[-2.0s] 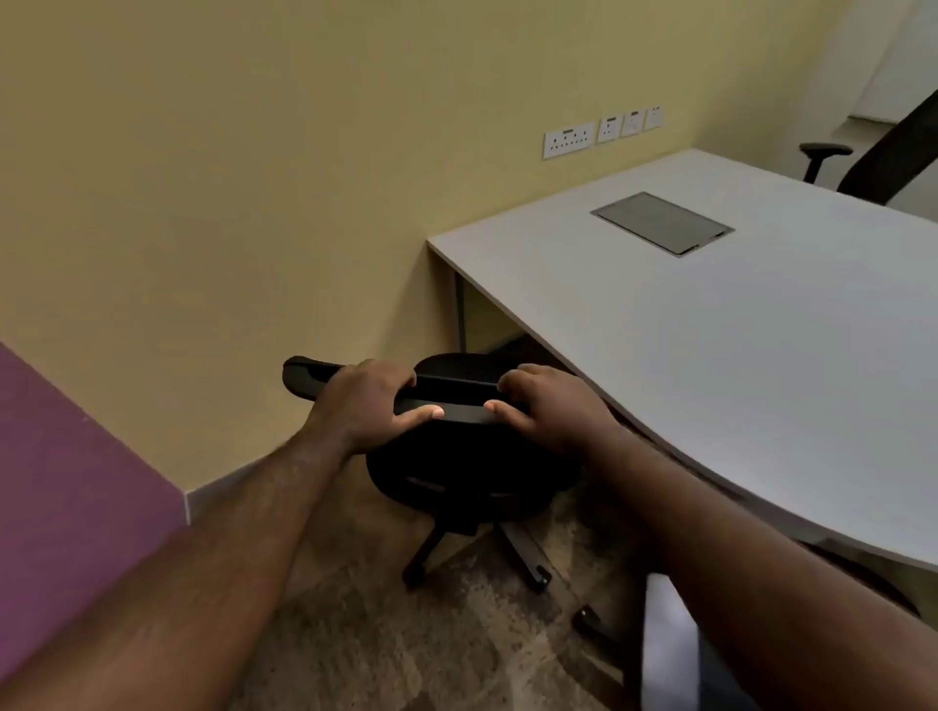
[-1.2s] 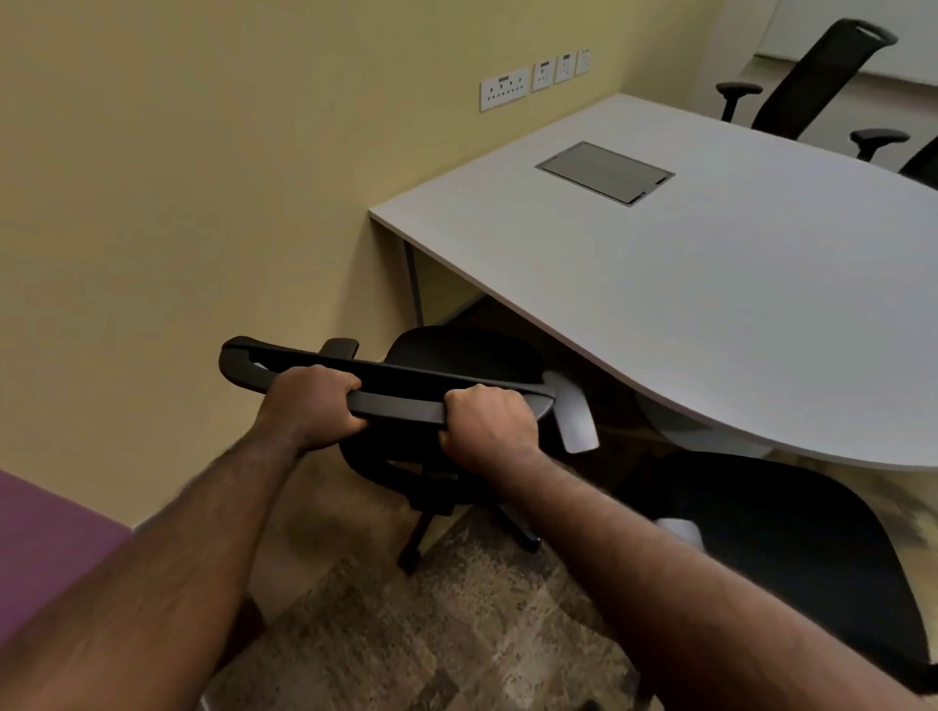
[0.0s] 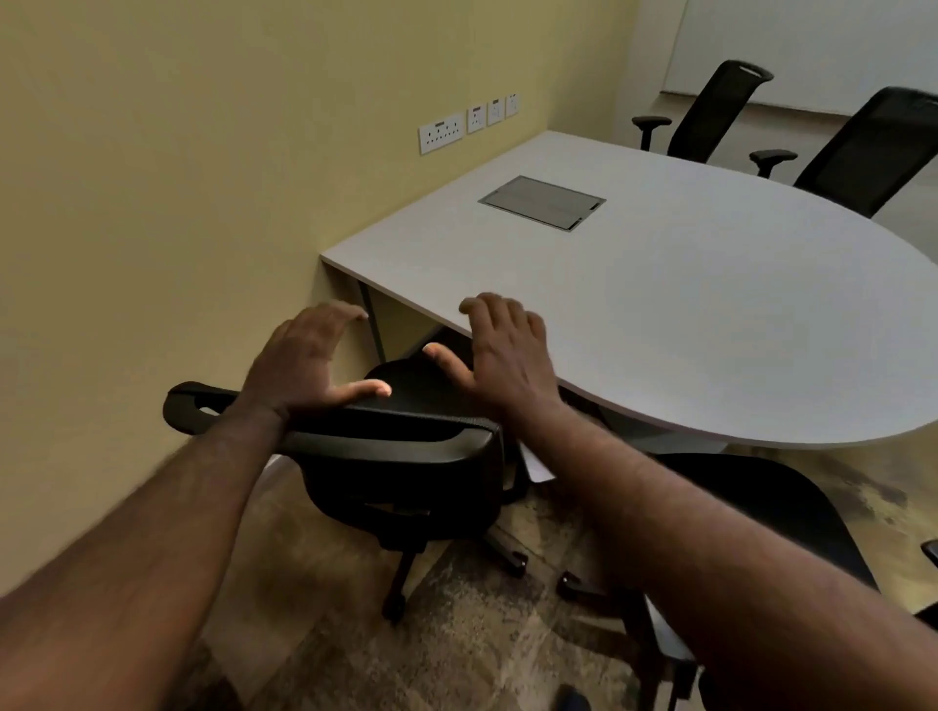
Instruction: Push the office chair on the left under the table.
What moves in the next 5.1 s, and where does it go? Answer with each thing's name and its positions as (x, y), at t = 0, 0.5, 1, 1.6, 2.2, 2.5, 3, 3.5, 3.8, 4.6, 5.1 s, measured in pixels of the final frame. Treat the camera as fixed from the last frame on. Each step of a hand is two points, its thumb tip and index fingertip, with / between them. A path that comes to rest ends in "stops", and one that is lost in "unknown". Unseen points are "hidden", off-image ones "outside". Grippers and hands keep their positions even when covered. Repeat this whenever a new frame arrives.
left hand: (391, 382)/(362, 318) (540, 337)/(511, 282) (547, 395)/(529, 366) (559, 445)/(513, 434) (563, 466)/(515, 456) (557, 473)/(512, 453) (555, 480)/(511, 453) (561, 459)/(508, 426) (559, 417)/(509, 377) (491, 347)/(465, 294) (383, 385)/(370, 331)
right hand: (434, 342)/(466, 311) (555, 321)/(579, 300) (557, 418)/(574, 397) (552, 425)/(563, 411) (512, 426)/(542, 416) (513, 427)/(549, 428) (516, 426)/(552, 432) (538, 419)/(563, 406) (553, 394)/(563, 374) (528, 320)/(542, 286) (432, 352)/(450, 309)

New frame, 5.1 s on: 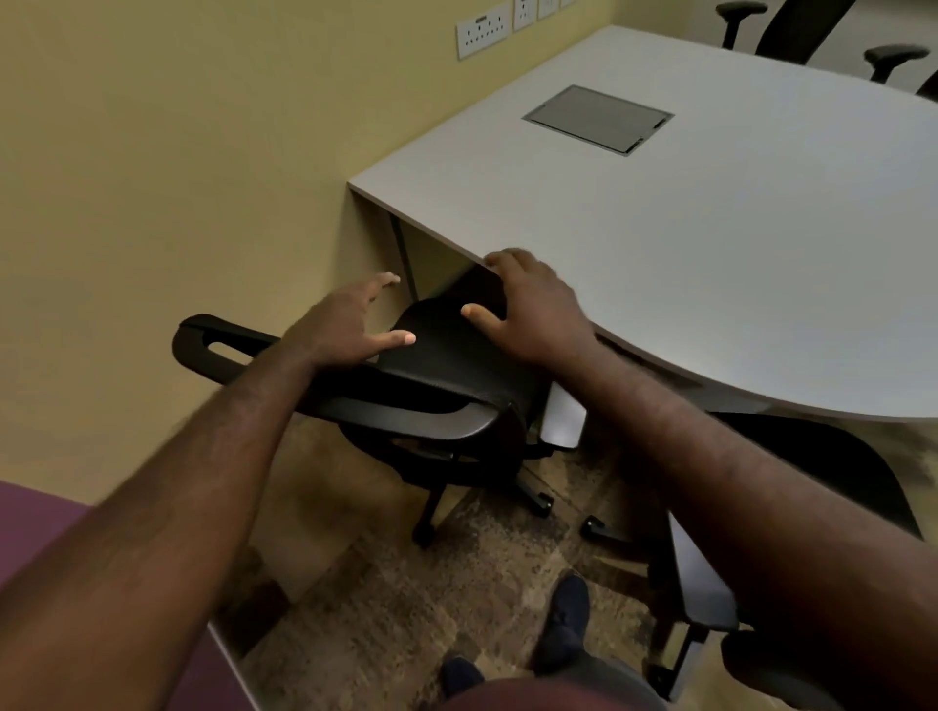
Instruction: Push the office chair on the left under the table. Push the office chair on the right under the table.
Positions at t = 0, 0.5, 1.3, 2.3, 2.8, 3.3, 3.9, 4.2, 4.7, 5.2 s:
black mesh office chair: (425, 410) (400, 397) (422, 364) (433, 306) (442, 294) (457, 287) (455, 280) (451, 280) (457, 277) (470, 274)
left hand: (411, 339)/(397, 277) (310, 373)/(285, 376) (326, 297)/(303, 321) (351, 188)/(325, 204) (353, 157)/(330, 173) (364, 143)/(344, 159) (363, 135)/(355, 155) (362, 134)/(356, 154) (377, 146)/(374, 146) (424, 143)/(432, 112)
right hand: (465, 307)/(488, 256) (344, 408)/(381, 391) (373, 351)/(403, 357) (400, 234)/(407, 235) (393, 202)/(401, 201) (411, 195)/(417, 191) (405, 184)/(411, 183) (404, 182)/(410, 181) (396, 176)/(436, 138) (460, 190)/(518, 149)

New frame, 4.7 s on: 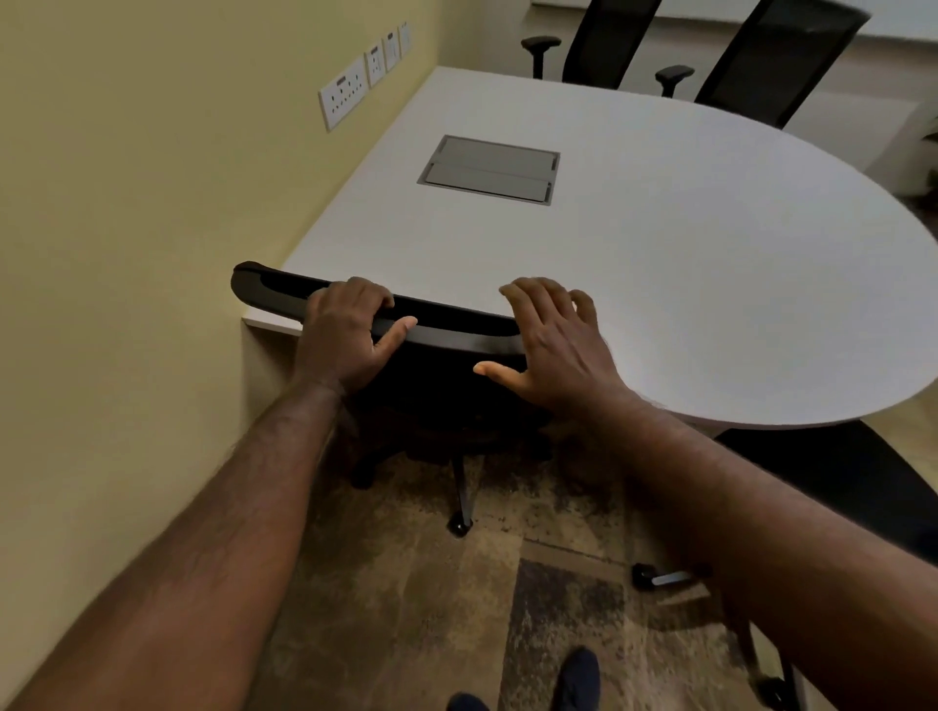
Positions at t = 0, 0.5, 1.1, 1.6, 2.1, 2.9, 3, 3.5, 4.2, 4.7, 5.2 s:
black mesh office chair: (425, 384) (742, 430) stops
left hand: (405, 315)/(385, 310) (535, 315)/(506, 260) (847, 429)/(806, 361) outside outside outside outside outside outside outside outside
right hand: (478, 361)/(509, 289) (623, 370)/(670, 293) outside outside outside outside outside outside outside outside outside

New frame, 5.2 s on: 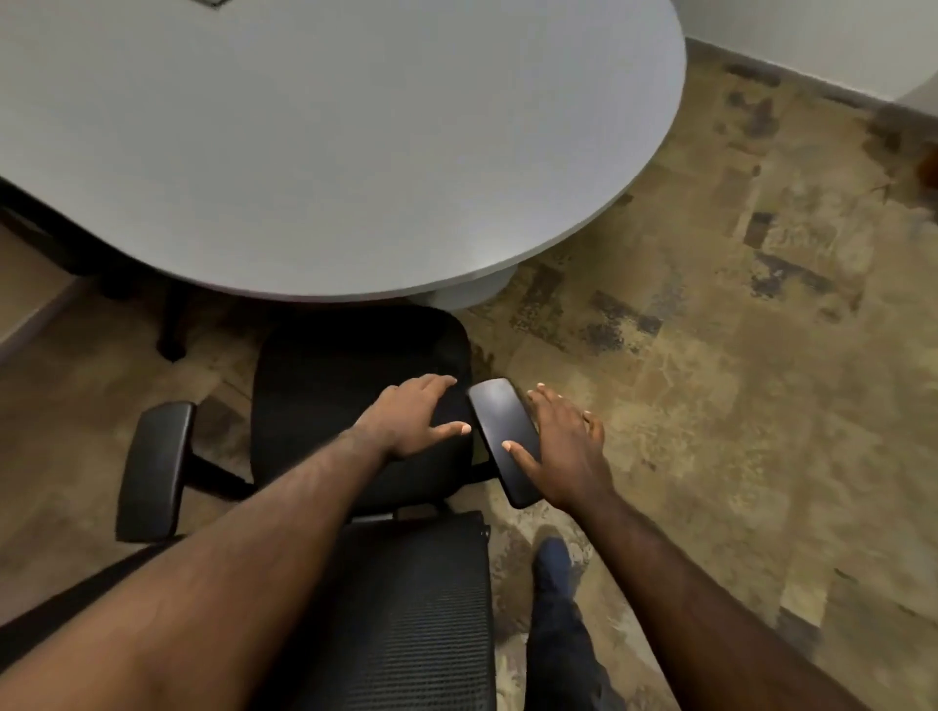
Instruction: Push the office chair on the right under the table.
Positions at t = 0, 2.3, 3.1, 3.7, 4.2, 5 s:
right hand: (510, 435)/(535, 385) (480, 384)/(531, 363) (506, 375)/(516, 332) (519, 388)/(520, 338) (519, 366)/(515, 309) (412, 448)/(415, 326)

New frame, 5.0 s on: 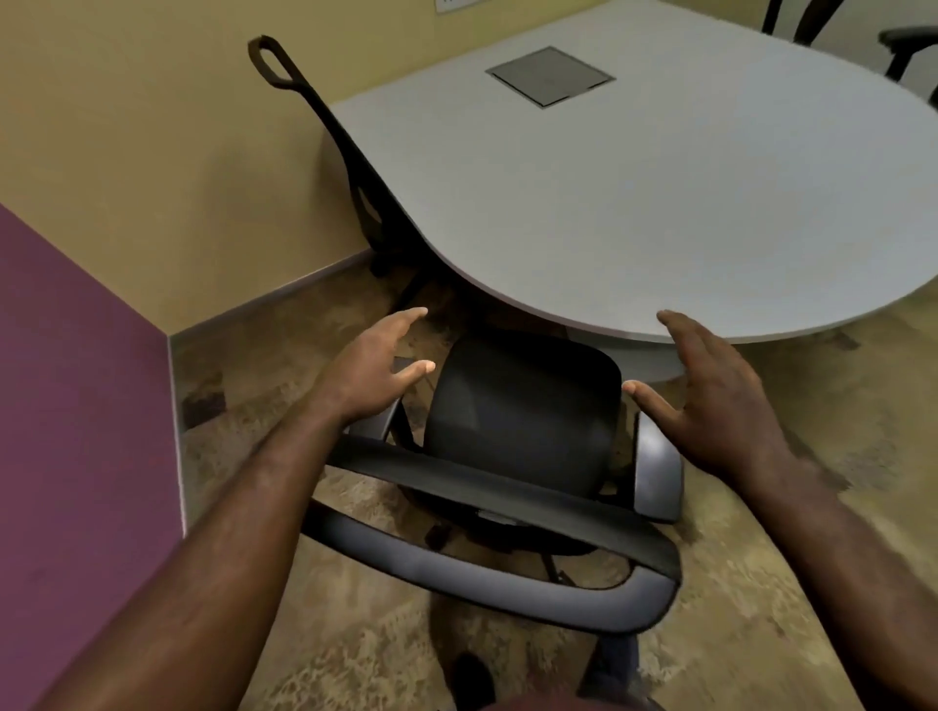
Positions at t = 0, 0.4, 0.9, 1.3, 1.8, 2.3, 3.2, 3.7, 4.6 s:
black mesh office chair: (506, 476) (506, 476) (497, 484) (498, 482) (502, 446) (500, 377) (462, 299) (452, 266) (438, 259)
left hand: (429, 364)/(423, 306) (353, 457)/(352, 453) (358, 557)/(319, 513) (364, 548)/(330, 506) (391, 481)/(353, 450) (412, 357)/(385, 340) (384, 228)/(365, 215) (381, 196)/(361, 180) (374, 200)/(365, 188)
right hand: (631, 386)/(662, 318) (528, 510)/(552, 455) (466, 599)/(537, 588) (511, 578)/(551, 586) (522, 510)/(562, 515) (515, 390)/(547, 387) (418, 250)/(469, 268) (410, 212)/(455, 238) (413, 221)/(456, 239)

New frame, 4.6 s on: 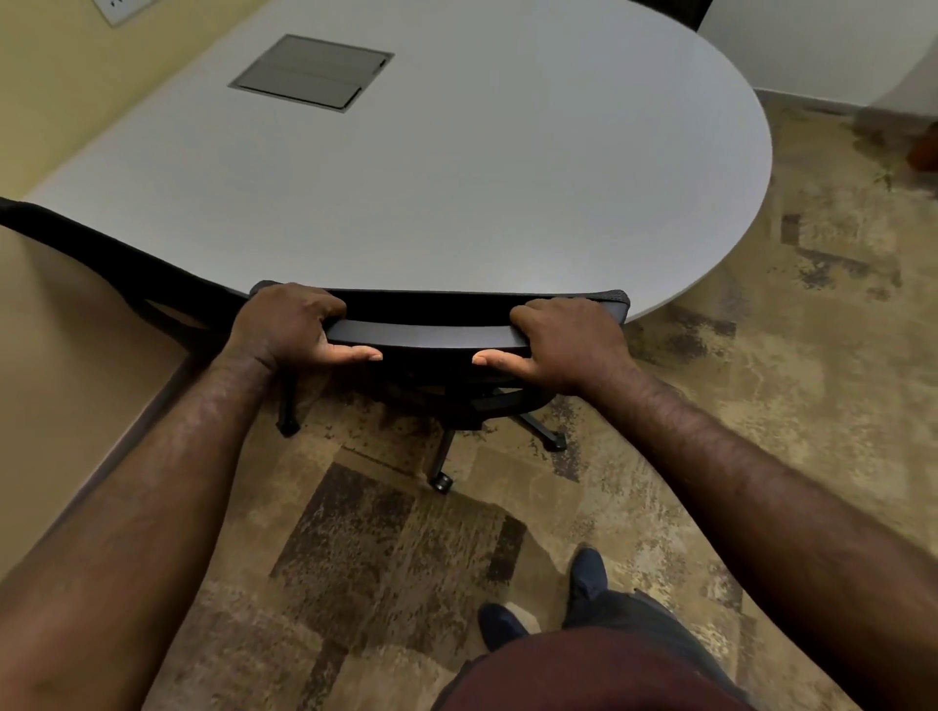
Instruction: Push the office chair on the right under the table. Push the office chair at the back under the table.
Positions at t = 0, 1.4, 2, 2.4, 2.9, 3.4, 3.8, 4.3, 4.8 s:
black mesh office chair: (443, 359) (742, 321) hidden hidden hidden hidden hidden hidden hidden
left hand: (380, 348)/(321, 332) outside outside outside outside outside outside outside outside
right hand: (477, 351)/(534, 340) outside outside outside outside outside outside outside outside

